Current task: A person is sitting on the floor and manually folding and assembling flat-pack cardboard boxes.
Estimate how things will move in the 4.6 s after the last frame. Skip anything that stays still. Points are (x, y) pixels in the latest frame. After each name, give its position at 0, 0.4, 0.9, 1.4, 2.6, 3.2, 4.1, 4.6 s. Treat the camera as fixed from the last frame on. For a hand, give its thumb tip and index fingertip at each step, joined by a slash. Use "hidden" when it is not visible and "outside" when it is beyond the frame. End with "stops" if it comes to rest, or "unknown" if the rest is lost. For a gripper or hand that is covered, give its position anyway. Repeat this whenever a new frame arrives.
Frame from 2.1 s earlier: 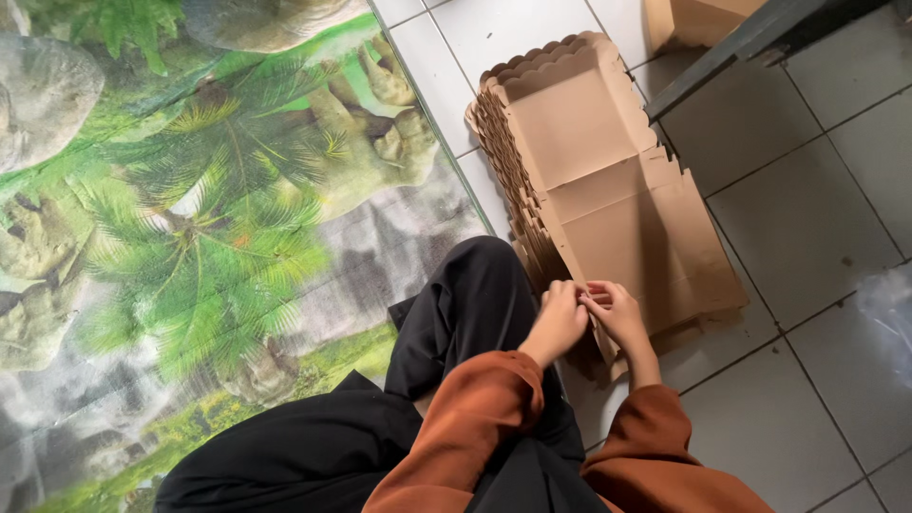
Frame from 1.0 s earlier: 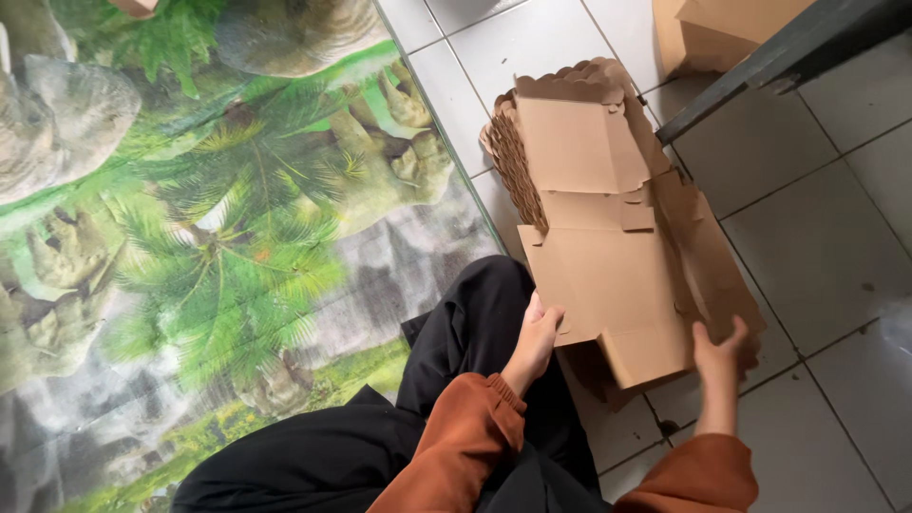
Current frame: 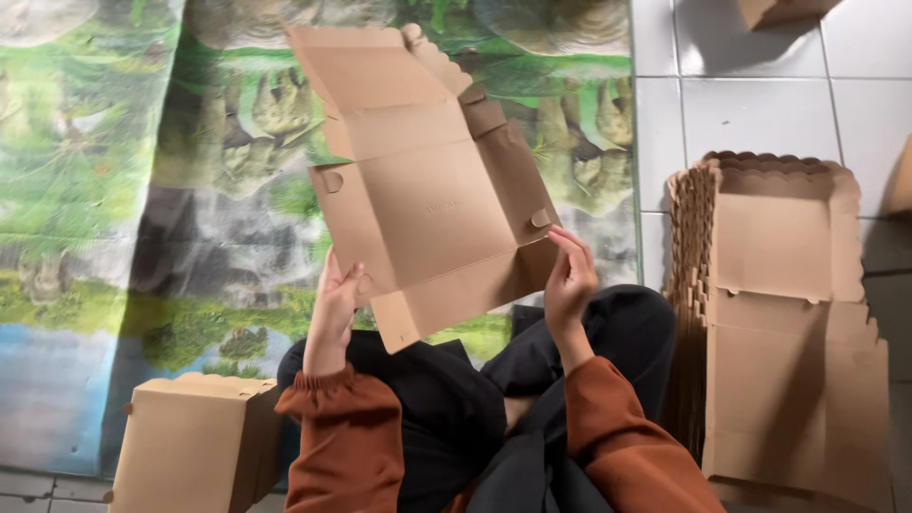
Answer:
unfolded brown cardboard box blank: (420, 178) (432, 212) (428, 207) stops
left hand: (359, 261)/(343, 228) (387, 276)/(381, 256) (395, 277)/(403, 260) (446, 297)/(454, 291) (371, 231)/(369, 220) (478, 295)/(490, 283) (475, 313)/(486, 285) (474, 317)/(486, 286)
right hand: (567, 242)/(548, 232) (510, 257)/(508, 247) (498, 271)/(489, 269) (485, 301)/(477, 284) (402, 445)/(416, 449) (500, 334)/(478, 303) (497, 322)/(488, 301) (495, 323)/(488, 300)

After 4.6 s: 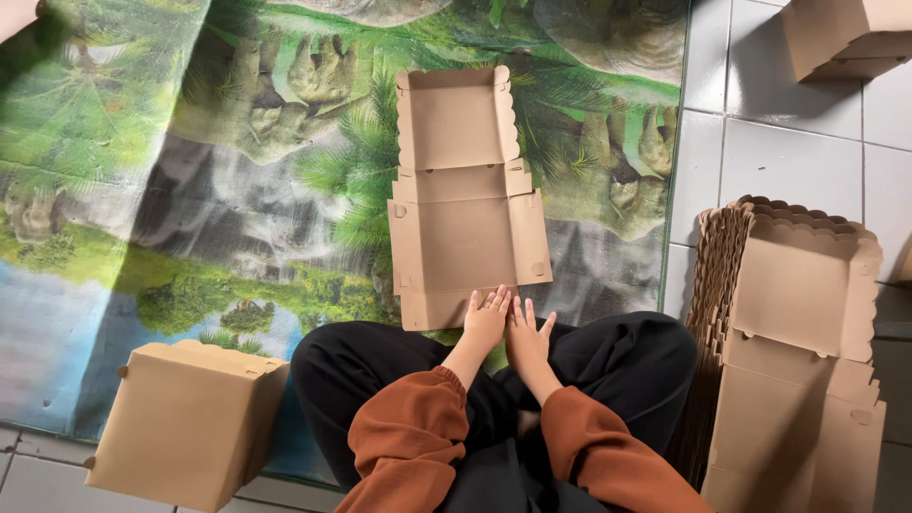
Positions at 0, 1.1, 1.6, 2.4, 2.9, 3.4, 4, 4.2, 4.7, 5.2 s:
unfolded brown cardboard box blank: (463, 200) (463, 202) (464, 198) (471, 224) stops
left hand: (493, 323)/(508, 293) (466, 323)/(470, 295) (448, 316)/(451, 299) (478, 308)/(467, 296) (495, 328)/(508, 303) (492, 332)/(505, 305) (443, 356)/(445, 338) (475, 367)/(453, 326) (452, 315)/(444, 321) (444, 317)/(444, 312)
right hand: (515, 332)/(509, 308) (489, 334)/(518, 292) (548, 297)/(562, 299) (523, 322)/(527, 282) (516, 316)/(517, 284) (520, 331)/(514, 299) (539, 324)/(539, 283) (552, 312)/(554, 270) (553, 292)/(557, 265) (493, 337)/(498, 294)

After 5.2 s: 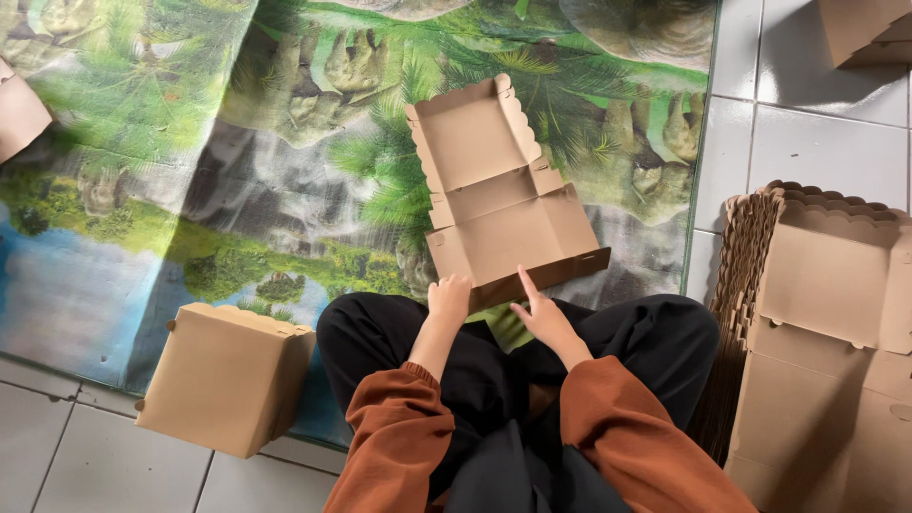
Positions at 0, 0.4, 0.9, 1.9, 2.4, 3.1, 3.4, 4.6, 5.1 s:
unfolded brown cardboard box blank: (493, 204) (485, 188) (451, 212) stops
left hand: (465, 294)/(466, 289) (508, 303)/(507, 303) (512, 305)/(513, 284) (509, 311)/(517, 298) stops
right hand: (512, 306)/(517, 266) (515, 276)/(557, 245) (552, 271)/(558, 219) (577, 276)/(574, 274) (557, 308)/(546, 268) stops

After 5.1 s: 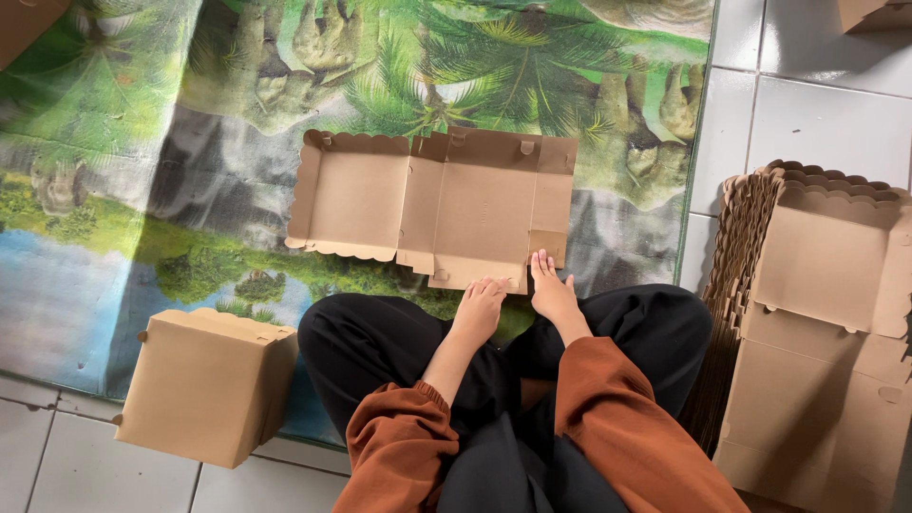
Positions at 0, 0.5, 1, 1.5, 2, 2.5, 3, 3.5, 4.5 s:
unfolded brown cardboard box blank: (436, 204) (435, 204) (460, 200) stops
left hand: (500, 304)/(505, 294) (498, 305)/(505, 291) (453, 261)/(467, 246) (454, 270)/(461, 243) (484, 273)/(496, 246) (481, 281)/(494, 244) stops
right hand: (546, 298)/(536, 256) (546, 295)/(536, 253) (544, 268)/(531, 252) (513, 239)/(503, 234) (504, 252)/(494, 238) (515, 273)/(507, 241) (541, 283)/(534, 242) (546, 282)/(540, 244) (546, 288)/(538, 251)

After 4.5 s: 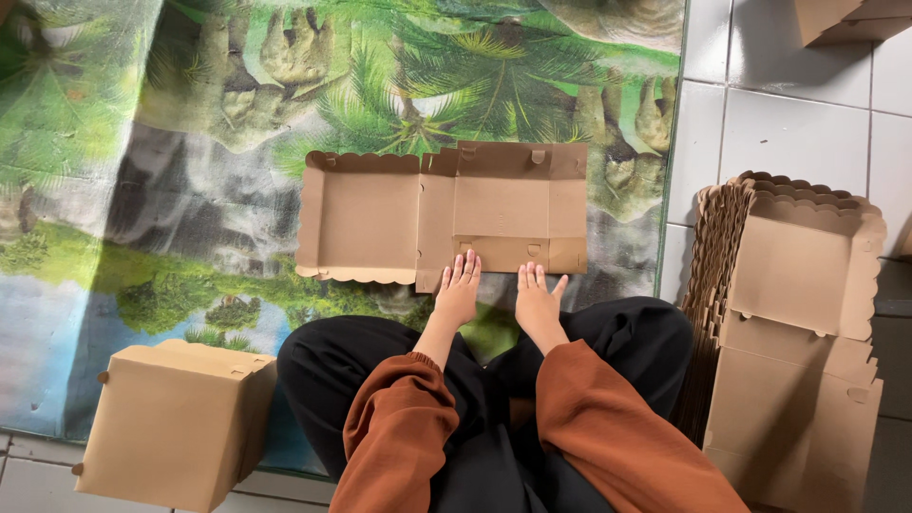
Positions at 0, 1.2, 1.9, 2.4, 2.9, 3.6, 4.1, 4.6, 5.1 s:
unfolded brown cardboard box blank: (445, 215) (480, 224) (499, 227) (498, 235) (498, 233) (496, 230) (498, 223) (519, 198) (515, 197)
left hand: (462, 304)/(477, 260) (429, 292)/(441, 272) (459, 320)/(468, 305) (471, 326)/(483, 302) (478, 316)/(489, 294) (480, 317)/(488, 292) (477, 321)/(490, 286) (431, 324)/(428, 305) (429, 326)/(428, 309)
right hand: (532, 304)/(523, 267) (525, 303)/(501, 271) (514, 326)/(492, 300) (519, 332)/(494, 290) (524, 319)/(509, 295) (517, 320)/(497, 294) (530, 308)/(515, 279) (554, 286)/(543, 258) (470, 313)/(444, 293)

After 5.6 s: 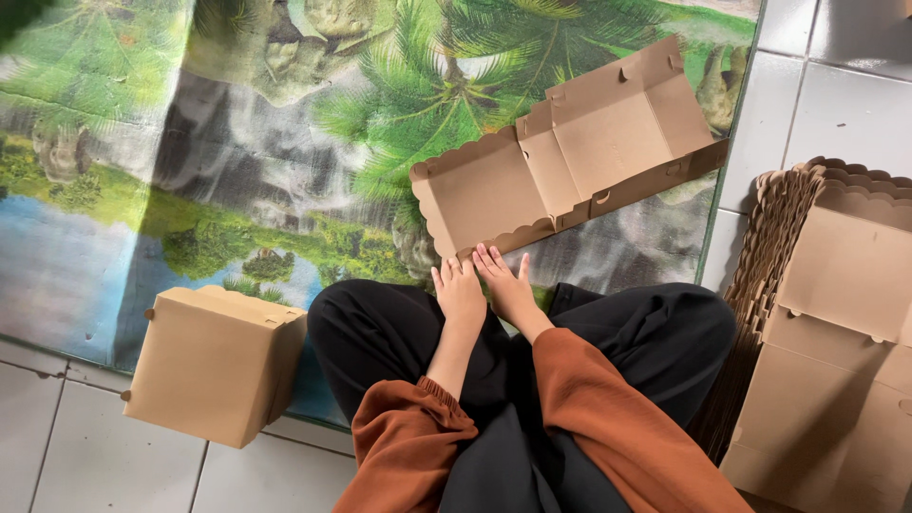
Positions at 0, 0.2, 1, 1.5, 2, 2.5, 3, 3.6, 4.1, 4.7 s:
unfolded brown cardboard box blank: (560, 164) (560, 164) (559, 159) (563, 158) (562, 163) (554, 166) (509, 158) (493, 144) stops
left hand: (468, 273)/(467, 267) (473, 282)/(473, 256) (469, 294)/(467, 257) (471, 293)/(469, 257) (473, 294)/(469, 256) (461, 276)/(466, 261) (485, 289)/(488, 290) (505, 292)/(518, 282) (510, 303)/(533, 285) (517, 298)/(534, 284)
right hand: (501, 294)/(474, 254) (505, 289)/(475, 252) (534, 274)/(511, 234) (541, 275)/(533, 232) (499, 285)/(484, 255) (497, 276)/(489, 276) (478, 272)/(497, 259) (566, 279)/(572, 259) (545, 292)/(552, 270) (548, 298)/(549, 275)

